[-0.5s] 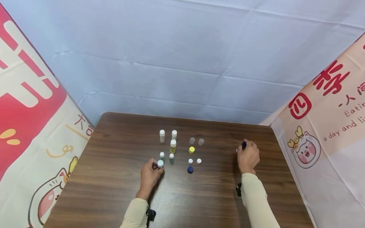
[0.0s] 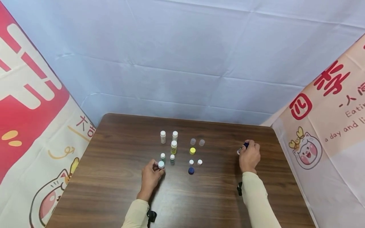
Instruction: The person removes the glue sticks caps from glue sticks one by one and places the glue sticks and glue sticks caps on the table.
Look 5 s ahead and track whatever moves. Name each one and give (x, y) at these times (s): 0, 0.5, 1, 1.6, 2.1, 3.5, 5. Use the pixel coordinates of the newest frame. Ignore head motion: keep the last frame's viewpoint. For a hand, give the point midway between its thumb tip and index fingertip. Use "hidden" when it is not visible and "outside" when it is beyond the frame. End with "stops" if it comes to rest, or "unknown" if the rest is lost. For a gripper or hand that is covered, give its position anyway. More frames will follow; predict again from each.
blue glue stick with white ends: (241, 150) (240, 151) (234, 154) (226, 156) (214, 159) (194, 165) (178, 175)
dark blue glue stick cap: (246, 145) (247, 146) (241, 150) (233, 152) (221, 156) (202, 160) (187, 169)
left hand: (166, 169) (166, 168) (166, 169) (166, 168) (167, 167) (171, 164) (188, 174)
right hand: (249, 143) (250, 144) (244, 148) (236, 150) (225, 154) (205, 159) (189, 169)

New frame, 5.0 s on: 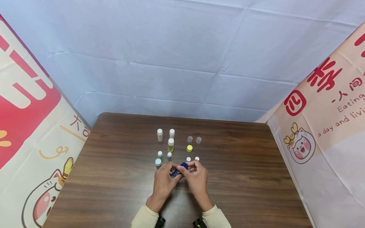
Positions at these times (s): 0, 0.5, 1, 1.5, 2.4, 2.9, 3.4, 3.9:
dark blue glue stick cap: (184, 167) (184, 167) (189, 166) (195, 162) (199, 167) stops
left hand: (185, 171) (186, 175) (181, 175) (178, 169) stops
right hand: (186, 166) (187, 167) (192, 163) (197, 160) (201, 165) stops

